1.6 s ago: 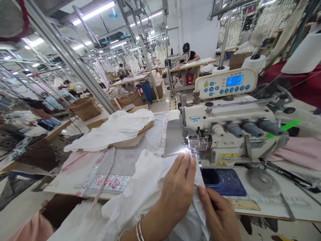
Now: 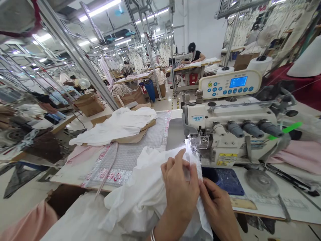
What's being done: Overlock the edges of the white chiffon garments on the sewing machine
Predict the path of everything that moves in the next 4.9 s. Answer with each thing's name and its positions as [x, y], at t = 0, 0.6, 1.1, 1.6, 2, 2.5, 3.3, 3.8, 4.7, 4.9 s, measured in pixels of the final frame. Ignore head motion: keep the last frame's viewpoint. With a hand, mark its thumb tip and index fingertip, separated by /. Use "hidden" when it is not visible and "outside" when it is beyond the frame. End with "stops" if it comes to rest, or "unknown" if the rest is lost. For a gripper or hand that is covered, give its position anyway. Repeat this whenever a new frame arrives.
white chiffon garment: [149, 187] [149, 179] [150, 176] [150, 173] [159, 182] [151, 170] [152, 163] [151, 164] [152, 171] [150, 162]
left hand: [189, 165]/[187, 151] [188, 161]/[194, 161] [188, 167]/[195, 167] [191, 164]/[195, 160] [187, 149]/[190, 152] [190, 161]/[194, 162] [187, 149]/[190, 152] [188, 159]/[194, 159] [145, 116]/[150, 114] [194, 171]/[199, 167]
right hand: [195, 185]/[194, 193] [194, 179]/[196, 193] [195, 184]/[195, 194] [193, 182]/[193, 191] [193, 179]/[193, 189] [194, 186]/[195, 198] [194, 179]/[196, 193] [196, 181]/[194, 192] [189, 188]/[191, 198] [191, 193]/[191, 200]

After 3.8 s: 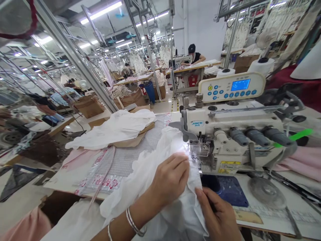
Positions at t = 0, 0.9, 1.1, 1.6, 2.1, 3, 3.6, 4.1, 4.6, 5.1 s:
white chiffon garment: [148, 173] [149, 180] [147, 170] [148, 171] [149, 165] [148, 168] [150, 166] [149, 164] [168, 171] [158, 162]
left hand: [188, 168]/[194, 167] [143, 120]/[148, 118] [195, 183]/[200, 178] [192, 170]/[197, 167] [185, 161]/[193, 161] [190, 173]/[195, 171] [190, 173]/[196, 173] [191, 170]/[194, 169] [169, 163]/[165, 148] [148, 125]/[156, 117]
right hand: [196, 192]/[194, 203] [189, 200]/[191, 211] [192, 205]/[191, 213] [197, 196]/[197, 206] [197, 191]/[198, 205] [196, 195]/[196, 209] [195, 194]/[194, 207] [193, 194]/[194, 208] [195, 189]/[196, 200] [189, 198]/[190, 209]

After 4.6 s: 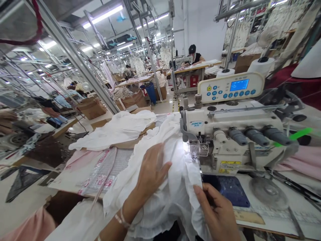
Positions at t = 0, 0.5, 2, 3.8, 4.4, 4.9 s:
white chiffon garment: [168, 171] [159, 162] [151, 157] [142, 149] [143, 152] [136, 167]
left hand: [169, 163]/[165, 148] [148, 126]/[156, 118] [181, 176]/[193, 172] [175, 143]/[185, 149] [133, 120]/[134, 120] [139, 154]/[141, 156]
right hand: [195, 189]/[196, 200] [189, 197]/[191, 209] [200, 195]/[197, 199] [178, 213]/[174, 221] [169, 201]/[168, 192] [150, 179]/[155, 166]

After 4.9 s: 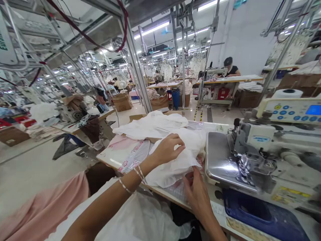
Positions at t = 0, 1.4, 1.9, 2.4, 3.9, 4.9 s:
white chiffon garment: [176, 161] [148, 137] [170, 164] [203, 203] [203, 185] [196, 186]
right hand: [186, 175]/[189, 166] [126, 118]/[131, 122] unknown

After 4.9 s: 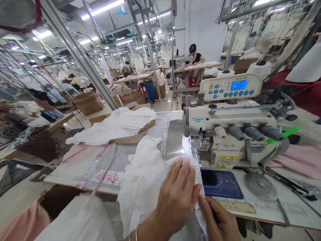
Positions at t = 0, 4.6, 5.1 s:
white chiffon garment: [150, 184] [160, 173] [153, 169]
left hand: [196, 183]/[195, 168] [140, 126]/[146, 121] [186, 156]/[187, 159]

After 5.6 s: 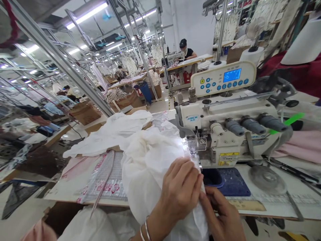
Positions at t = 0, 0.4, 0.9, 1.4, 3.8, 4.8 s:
white chiffon garment: [153, 167] [151, 162] [150, 162] [151, 162] [157, 159] [155, 156]
left hand: [198, 177]/[203, 175] [187, 162]/[194, 160] [184, 159]/[193, 159] [184, 161]/[193, 158] [187, 168]/[192, 169] [193, 175]/[198, 168]
right hand: [200, 194]/[198, 198] [196, 186]/[195, 187] [197, 186]/[194, 187] [197, 185]/[198, 192] [199, 196]/[199, 210] [196, 186]/[197, 199]

